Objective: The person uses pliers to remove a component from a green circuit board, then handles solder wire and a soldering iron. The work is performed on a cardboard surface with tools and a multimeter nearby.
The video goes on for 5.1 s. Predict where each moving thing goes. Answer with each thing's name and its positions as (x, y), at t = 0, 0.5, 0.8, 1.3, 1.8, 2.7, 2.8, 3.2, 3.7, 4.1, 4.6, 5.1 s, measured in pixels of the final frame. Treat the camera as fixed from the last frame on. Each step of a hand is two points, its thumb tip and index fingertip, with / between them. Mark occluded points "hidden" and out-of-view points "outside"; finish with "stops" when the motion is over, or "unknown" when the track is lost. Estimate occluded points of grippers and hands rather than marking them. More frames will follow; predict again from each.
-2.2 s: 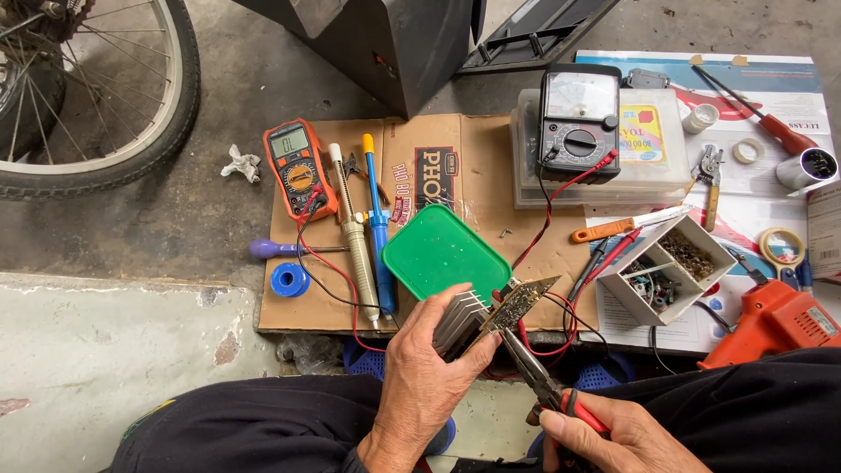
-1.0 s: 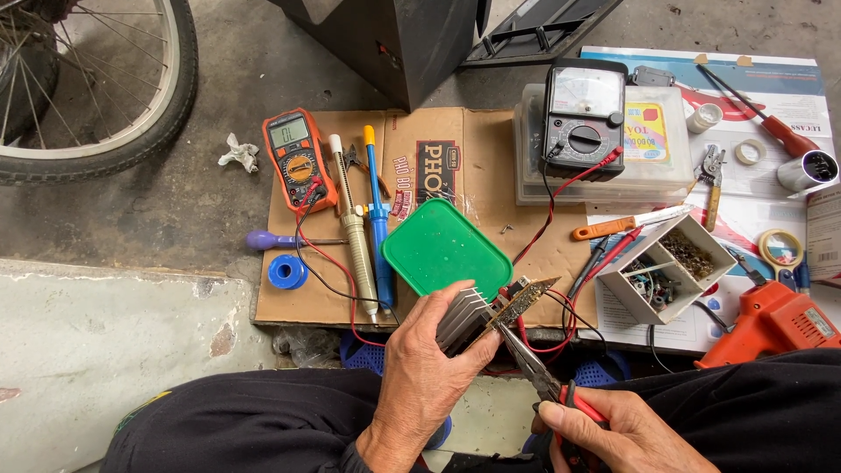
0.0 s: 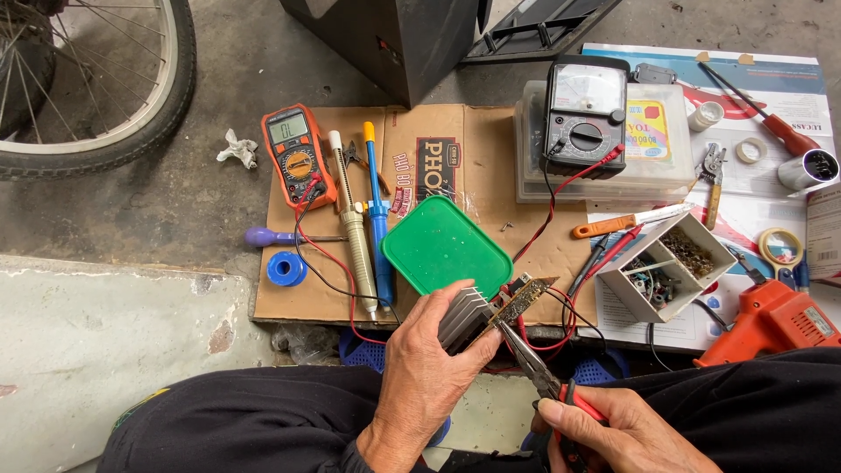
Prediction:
green circuit board with heatsink: (495, 315) (494, 317) (495, 317) (493, 314) (492, 315) (509, 307) (510, 304) (510, 306) (495, 309) (484, 316) (482, 317) (504, 315)
red-handled needle-nose pliers: (549, 385) (551, 386) (549, 385) (549, 384) (549, 385) (552, 392) (549, 390) (545, 385) (552, 380) (558, 372) (558, 371) (571, 378)
left hand: (492, 332)/(472, 284) (493, 334)/(472, 284) (493, 334)/(472, 284) (492, 333)/(471, 282) (493, 333)/(474, 281) (489, 330)/(474, 268) (485, 329)/(473, 266) (498, 326)/(471, 267) (487, 313)/(460, 273) (470, 291)/(464, 269) (452, 287)/(453, 307) (498, 316)/(475, 277)
right hand: (535, 409)/(551, 456) (537, 409)/(558, 461) (536, 410)/(556, 459) (534, 406)/(562, 459) (535, 403)/(563, 456) (538, 413)/(558, 442) (536, 413)/(554, 438) (531, 406)/(551, 441) (538, 404)/(539, 440) (548, 394)/(533, 419) (548, 397)/(538, 421) (557, 403)/(549, 430)

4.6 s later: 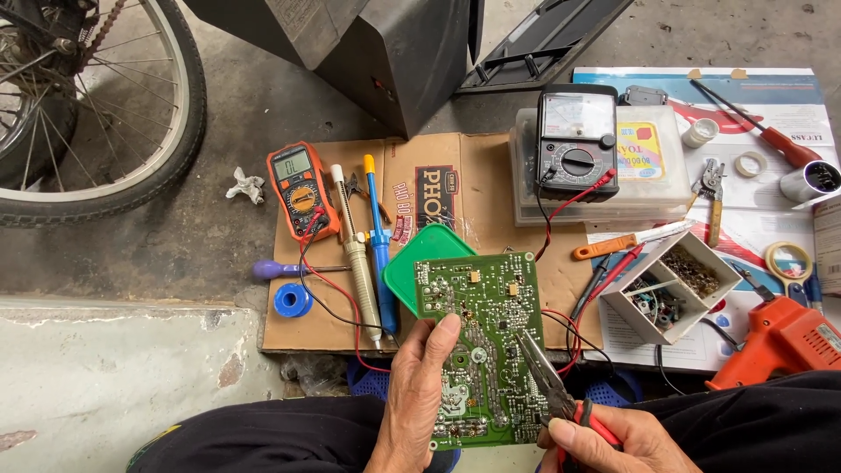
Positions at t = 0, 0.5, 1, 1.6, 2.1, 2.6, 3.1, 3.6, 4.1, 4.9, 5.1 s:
green circuit board with heatsink: (481, 349) (502, 347) (493, 341) (490, 341) (483, 342) (483, 345) (487, 349) (487, 350) (488, 350) (487, 342) (487, 342)
red-handled needle-nose pliers: (562, 401) (576, 408) (558, 423) (555, 416) stops
left hand: (450, 321)/(453, 339) (495, 350)/(473, 309) (499, 353)/(465, 300) (491, 360)/(463, 302) (488, 361)/(460, 303) (491, 362)/(462, 305) (492, 366)/(466, 312) (492, 367)/(468, 315) (493, 364)/(469, 315) (491, 362)/(467, 306) (494, 361)/(469, 305)
right hand: (554, 428)/(544, 453) (563, 434)/(556, 462) (544, 449)/outside (542, 442)/outside (547, 441)/outside (550, 440)/outside (549, 442)/outside (546, 443)/outside (543, 442)/outside stops

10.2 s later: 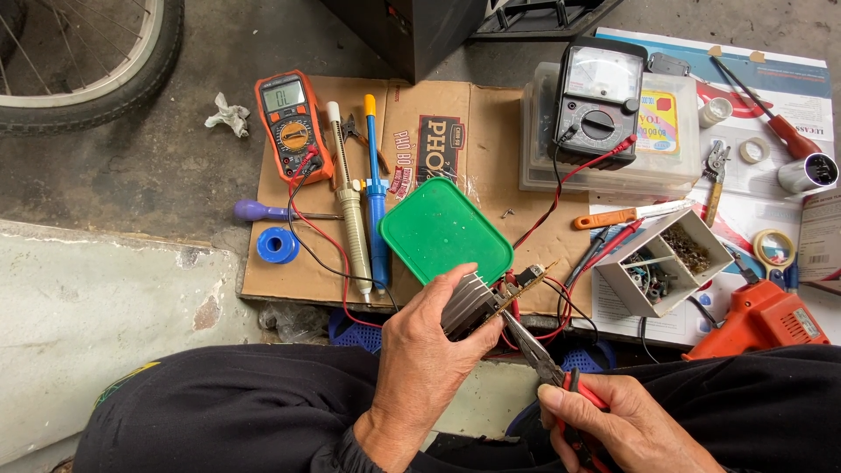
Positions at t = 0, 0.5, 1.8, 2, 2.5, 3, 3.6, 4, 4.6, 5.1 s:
green circuit board with heatsink: (490, 304) (491, 306) (493, 315) (492, 313) (494, 309) (498, 311) (499, 313) (506, 312) stops
red-handled needle-nose pliers: (552, 373) (552, 376) (617, 326) (582, 327) stops
left hand: (500, 317)/(474, 266) (499, 320)/(476, 269) (481, 290)/(474, 272) (478, 283)/(482, 273) (456, 286)/(451, 272) (456, 288)/(459, 291) (462, 294)/(469, 298) (474, 294)/(485, 264) (470, 294)/(479, 272) (477, 296)/(482, 270)
right hand: (538, 393)/(557, 438) (538, 393)/(562, 439) (583, 333)/(570, 352) (550, 352)/(543, 344) (546, 360)/(555, 370) stops

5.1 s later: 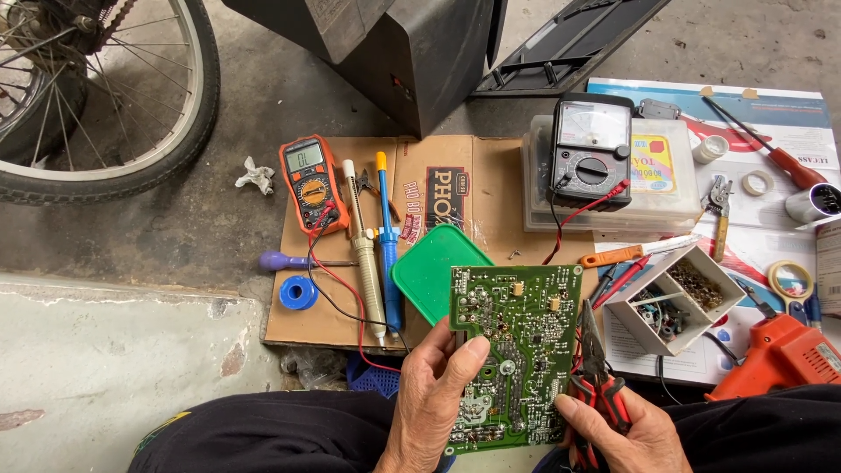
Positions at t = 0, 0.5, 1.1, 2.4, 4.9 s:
green circuit board with heatsink: (513, 357) (505, 358) (504, 359) (510, 361) (490, 264)
red-handled needle-nose pliers: (594, 369) (589, 370) (587, 372) (592, 377) outside
left hand: (480, 343)/(486, 315) (481, 340)/(481, 336) (472, 339)/(476, 346) (496, 353)/(476, 312) (513, 312)/(533, 317)
right hand: (559, 401)/(569, 415) (554, 406)/(557, 407) (553, 406)/(555, 406) (555, 408)/(555, 397) (783, 407)/(803, 399)

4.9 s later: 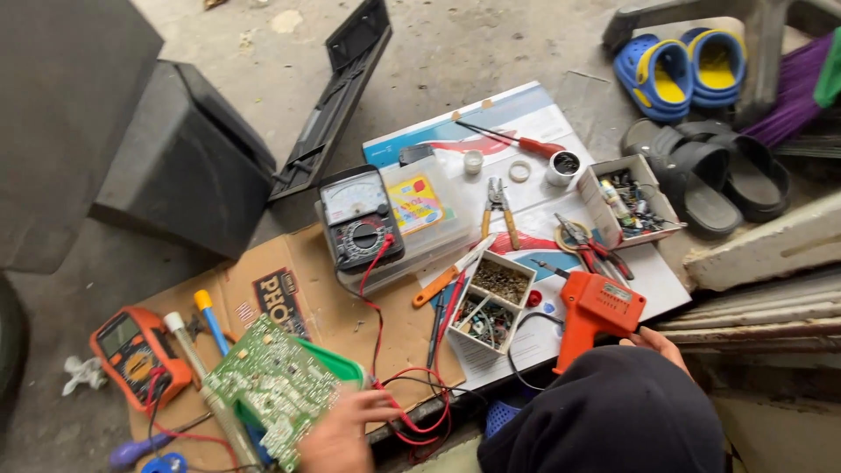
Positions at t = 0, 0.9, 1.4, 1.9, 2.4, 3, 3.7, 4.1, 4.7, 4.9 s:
green circuit board with heatsink: (273, 388) (218, 389) stops
blue spool of solder wire: (164, 465) (164, 465) (164, 465) outside outside (260, 369) (271, 361) (277, 357) (282, 346) (290, 350)
left hand: (349, 400)/(380, 388) outside/(376, 469) outside/(130, 469) outside outside (230, 437)/(244, 322) unknown
right hand: (624, 346)/(640, 327) (506, 327)/(501, 309) unknown

